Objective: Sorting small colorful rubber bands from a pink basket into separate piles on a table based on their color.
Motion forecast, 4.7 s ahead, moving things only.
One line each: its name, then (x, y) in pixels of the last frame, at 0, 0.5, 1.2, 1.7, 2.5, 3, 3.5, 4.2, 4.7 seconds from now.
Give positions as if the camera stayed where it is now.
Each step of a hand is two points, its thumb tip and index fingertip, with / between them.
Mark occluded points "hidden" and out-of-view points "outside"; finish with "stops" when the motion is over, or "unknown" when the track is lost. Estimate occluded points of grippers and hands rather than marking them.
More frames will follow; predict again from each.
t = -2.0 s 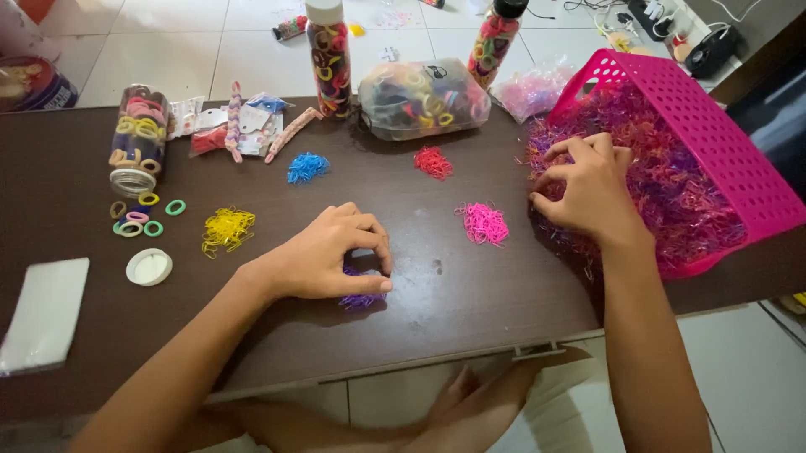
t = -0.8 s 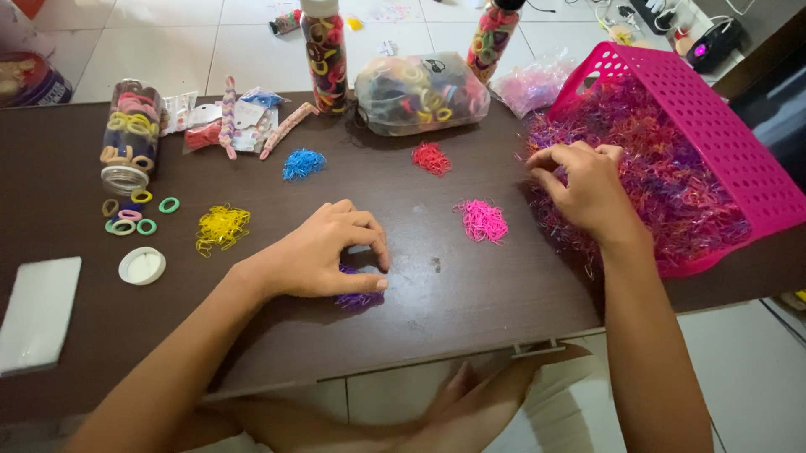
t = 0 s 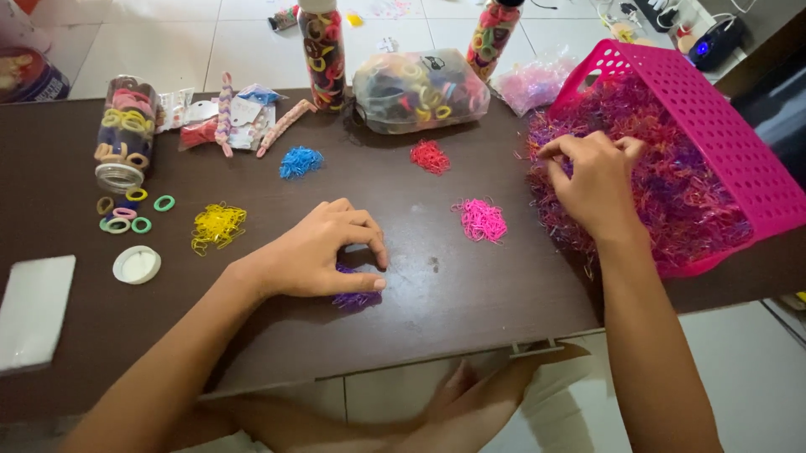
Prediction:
right hand: (546, 165)/(542, 158) (567, 177)/(556, 176) (539, 187)/(544, 185) (538, 192)/(543, 191) (550, 171)/(553, 164) (551, 162)/(552, 157) (551, 163)/(552, 155) (543, 188)/(545, 188) (530, 193)/(536, 189)

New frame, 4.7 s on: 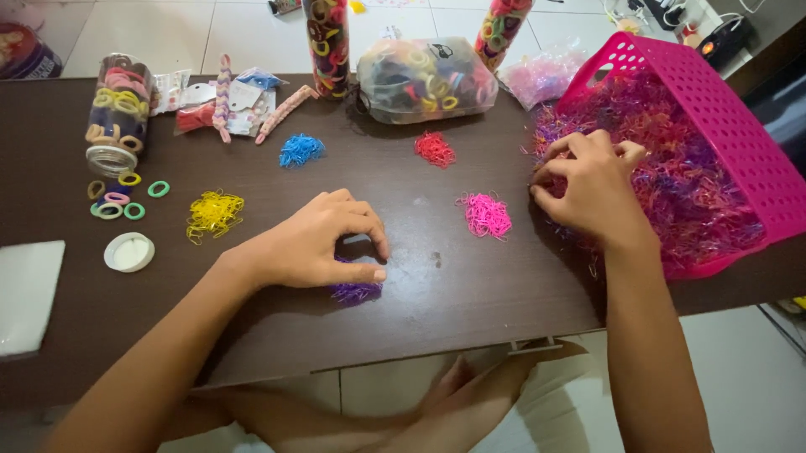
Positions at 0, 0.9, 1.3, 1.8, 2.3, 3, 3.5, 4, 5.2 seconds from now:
small purple rubber band: (533, 184) (411, 234) (409, 246) (361, 270) hidden hidden hidden hidden hidden
small blue rubber band: hidden hidden hidden hidden hidden hidden (478, 160) (396, 250) (276, 160)
left hand: (388, 278)/(378, 261) (403, 241)/(402, 226) (408, 245)/(397, 246) (354, 269)/(354, 264) (356, 260)/(355, 254) (361, 253)/(356, 249) (374, 244)/(366, 235) (404, 259)/(402, 245) (255, 171)/(268, 162)
right hand: (536, 189)/(541, 185) (422, 233)/(416, 229) (419, 243)/(411, 232) (581, 135)/(565, 126) (551, 148)/(542, 137) (553, 139)/(561, 132) (489, 161)/(485, 154) (400, 250)/(410, 245) (564, 118)/(566, 101)

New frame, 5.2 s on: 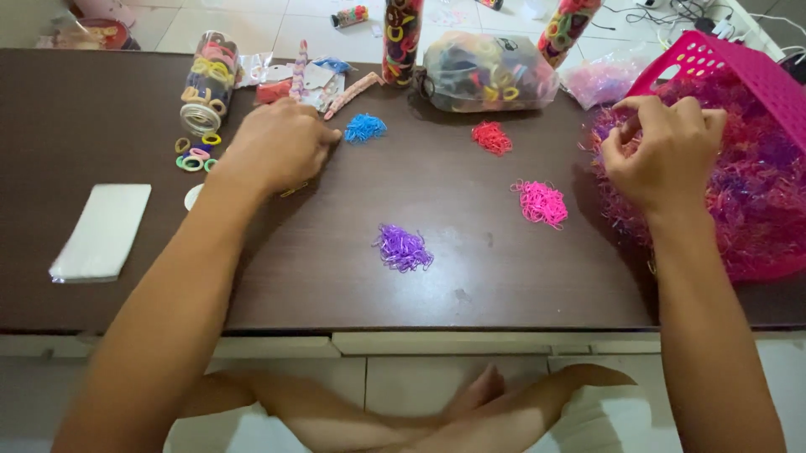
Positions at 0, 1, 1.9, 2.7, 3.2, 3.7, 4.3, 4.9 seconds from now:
small blue rubber band: hidden hidden (597, 126) (509, 165) hidden hidden hidden hidden
left hand: (322, 143)/(333, 138) (130, 18)/(130, 34) (413, 136)/(422, 111) (503, 169)/(504, 163) (394, 95)/(402, 87) (356, 100)/(356, 104) (368, 101)/(369, 77) (371, 107)/(369, 78)
right hand: (623, 118)/(627, 101) (635, 123)/(633, 117) (607, 125)/(607, 122) (517, 160)/(520, 155) (612, 107)/(609, 93) (623, 135)/(614, 125) (622, 159)/(616, 154) (613, 229)/(603, 210)

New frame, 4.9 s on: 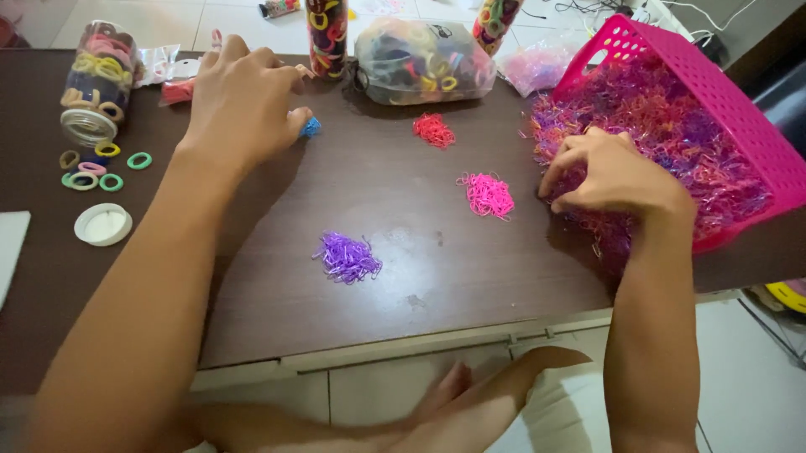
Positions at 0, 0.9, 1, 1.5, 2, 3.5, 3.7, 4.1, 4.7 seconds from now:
small red rubber band: hidden hidden hidden hidden hidden (531, 133) (522, 129) (459, 157) (454, 162)
left hand: (302, 109)/(296, 77) (305, 116)/(300, 93) (306, 115)/(300, 91) (305, 115)/(299, 95) (308, 118)/(301, 95) (317, 120)/(309, 100) (322, 119)/(317, 100) (436, 167)/(442, 141) (452, 164)/(449, 160)
right hand: (558, 217)/(547, 199) (552, 160)/(552, 151) (552, 159)/(546, 143) (544, 156)/(537, 144) (536, 160)/(540, 145) (535, 135)/(535, 134) (529, 128)/(525, 130) (459, 155)/(461, 148) (454, 150)/(458, 158)

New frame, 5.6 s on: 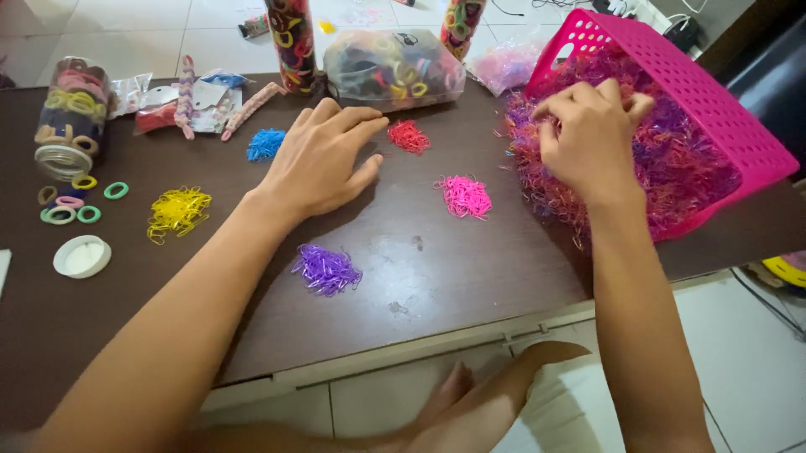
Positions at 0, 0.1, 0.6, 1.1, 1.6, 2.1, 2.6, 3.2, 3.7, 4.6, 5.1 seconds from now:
small pink rubber band: hidden hidden (485, 162) (448, 169) hidden hidden hidden hidden hidden hidden hidden
left hand: (376, 157)/(381, 117) (375, 158)/(379, 128) (375, 159)/(378, 127) (374, 159)/(376, 126) (372, 161)/(374, 125) (373, 162)/(376, 125) (374, 163)/(376, 126) (374, 163)/(376, 125) (375, 164)/(378, 126) (377, 165)/(383, 129) (379, 169)/(381, 136)
right hand: (551, 116)/(536, 109) (538, 145)/(534, 141) (492, 166)/(493, 160) (483, 241)/(452, 165) (447, 239)/(434, 198) (545, 130)/(541, 121) (532, 126)/(526, 117) (530, 123)/(523, 118) (531, 125)/(525, 120) (491, 129)/(485, 132) (535, 118)/(523, 119)

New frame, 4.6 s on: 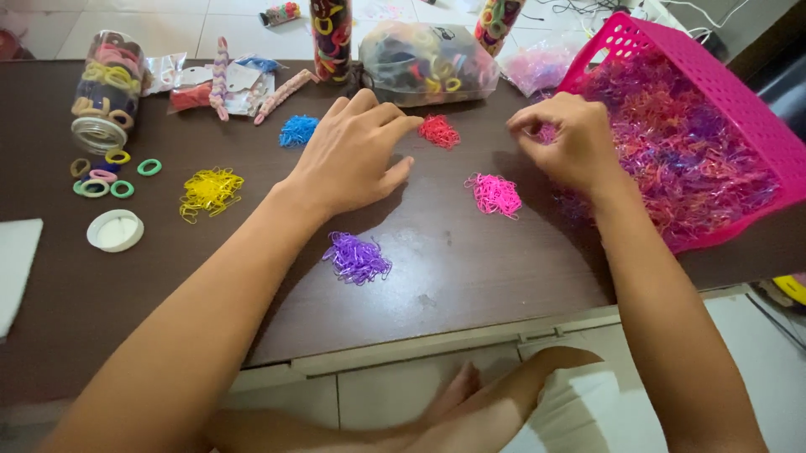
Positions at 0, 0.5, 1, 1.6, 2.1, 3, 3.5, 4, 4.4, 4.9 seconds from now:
small purple rubber band: hidden hidden (529, 120) (475, 145) (454, 167) (368, 238) hidden hidden hidden hidden
left hand: (409, 157)/(417, 122) (410, 161)/(414, 129) (409, 166)/(416, 137) (429, 173)/(432, 150) (451, 171)/(438, 165) (358, 235)/(365, 236) (373, 236)/(360, 236) (372, 242)/(363, 234) stops
right hand: (518, 130)/(513, 132) (560, 122)/(549, 122) (538, 130)/(532, 127) (481, 145)/(488, 127) (458, 171)/(463, 153) (577, 123)/(566, 118) (598, 126)/(583, 123) (568, 130)/(572, 123) (575, 122)/(576, 120) (578, 122)/(576, 117)

